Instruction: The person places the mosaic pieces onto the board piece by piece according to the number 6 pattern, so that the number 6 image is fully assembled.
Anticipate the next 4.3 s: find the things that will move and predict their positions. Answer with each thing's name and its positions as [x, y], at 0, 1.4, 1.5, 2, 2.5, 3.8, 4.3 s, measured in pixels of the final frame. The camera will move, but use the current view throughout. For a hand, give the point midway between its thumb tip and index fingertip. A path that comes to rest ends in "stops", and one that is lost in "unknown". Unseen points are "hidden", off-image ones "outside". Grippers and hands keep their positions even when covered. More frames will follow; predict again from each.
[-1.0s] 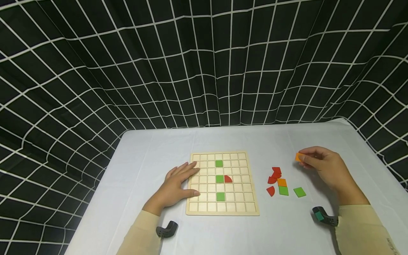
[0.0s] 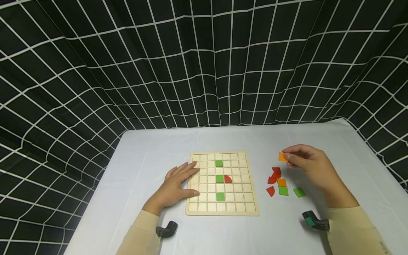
orange square tile: [283, 157] [250, 174] [247, 175] [237, 183] [233, 187] [229, 188] [229, 187]
right hand: [289, 153] [255, 172] [253, 173] [243, 182] [239, 185] [235, 186] [235, 185]

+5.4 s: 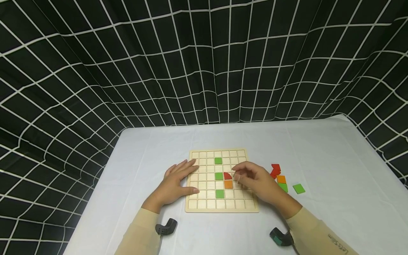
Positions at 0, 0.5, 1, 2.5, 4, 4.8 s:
right hand: [238, 175] [243, 168] [249, 164] [287, 148] [285, 173] [284, 177]

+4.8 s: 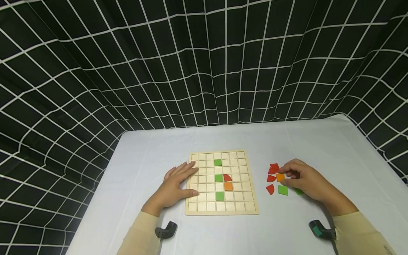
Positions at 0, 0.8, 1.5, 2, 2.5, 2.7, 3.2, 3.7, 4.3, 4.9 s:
orange square tile: [280, 177] [281, 174] [282, 174] [282, 173] [280, 170] [278, 171] [269, 175] [257, 183] [245, 189] [229, 187]
right hand: [283, 178] [284, 174] [287, 171] [287, 169] [286, 168] [284, 168] [274, 173] [263, 181] [250, 187] [233, 186]

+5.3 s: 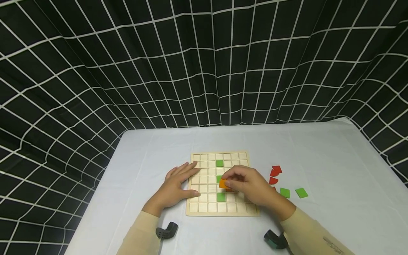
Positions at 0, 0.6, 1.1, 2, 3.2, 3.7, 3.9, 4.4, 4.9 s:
orange square tile: [224, 183] [213, 183] [212, 185] [212, 188] stops
right hand: [228, 183] [218, 182] [217, 183] [216, 186] [216, 182] [228, 168] [236, 161] [250, 152] [265, 146]

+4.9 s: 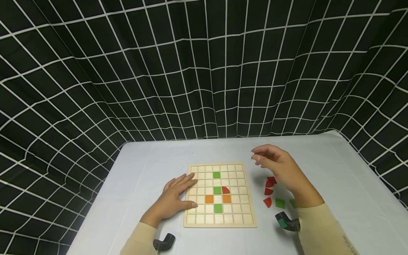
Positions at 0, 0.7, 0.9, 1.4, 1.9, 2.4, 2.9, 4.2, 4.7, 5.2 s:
right hand: [258, 155] [272, 153] [273, 155] [275, 166] [274, 173] [275, 178] [275, 180] [278, 184] stops

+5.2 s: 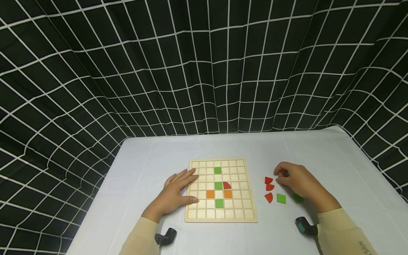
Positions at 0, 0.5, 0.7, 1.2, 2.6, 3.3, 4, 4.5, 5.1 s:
red quarter-circle tile: [280, 174] [280, 170] [279, 170] [275, 169] [253, 180] [240, 192] [233, 199] [229, 202] [229, 203]
right hand: [280, 178] [279, 175] [279, 174] [277, 170] [258, 177] [244, 191] [238, 197] [236, 201] [234, 202]

